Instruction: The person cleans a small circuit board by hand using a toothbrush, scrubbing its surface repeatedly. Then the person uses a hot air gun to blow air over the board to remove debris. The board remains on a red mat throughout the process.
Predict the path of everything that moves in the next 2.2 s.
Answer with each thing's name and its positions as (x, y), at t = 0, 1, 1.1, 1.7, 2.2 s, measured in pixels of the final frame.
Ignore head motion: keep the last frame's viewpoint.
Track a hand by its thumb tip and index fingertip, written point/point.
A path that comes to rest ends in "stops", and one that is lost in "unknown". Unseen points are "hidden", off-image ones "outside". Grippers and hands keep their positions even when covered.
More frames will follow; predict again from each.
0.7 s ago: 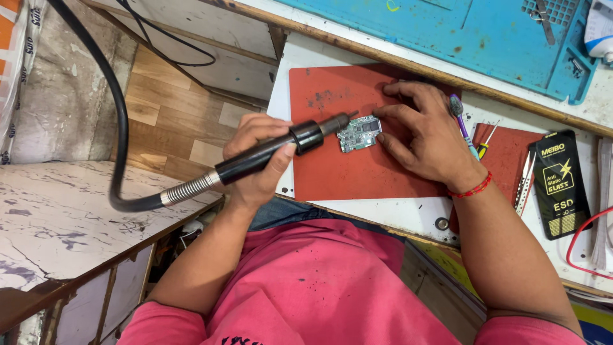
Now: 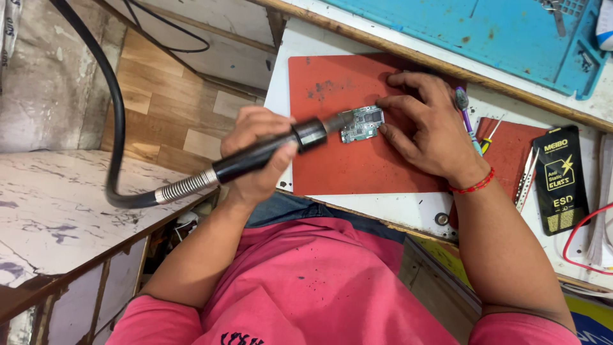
right hand: (384, 129)/(382, 103) (380, 202)/(370, 187) (375, 211)/(364, 194) (414, 133)/(409, 98) (374, 146)/(369, 105)

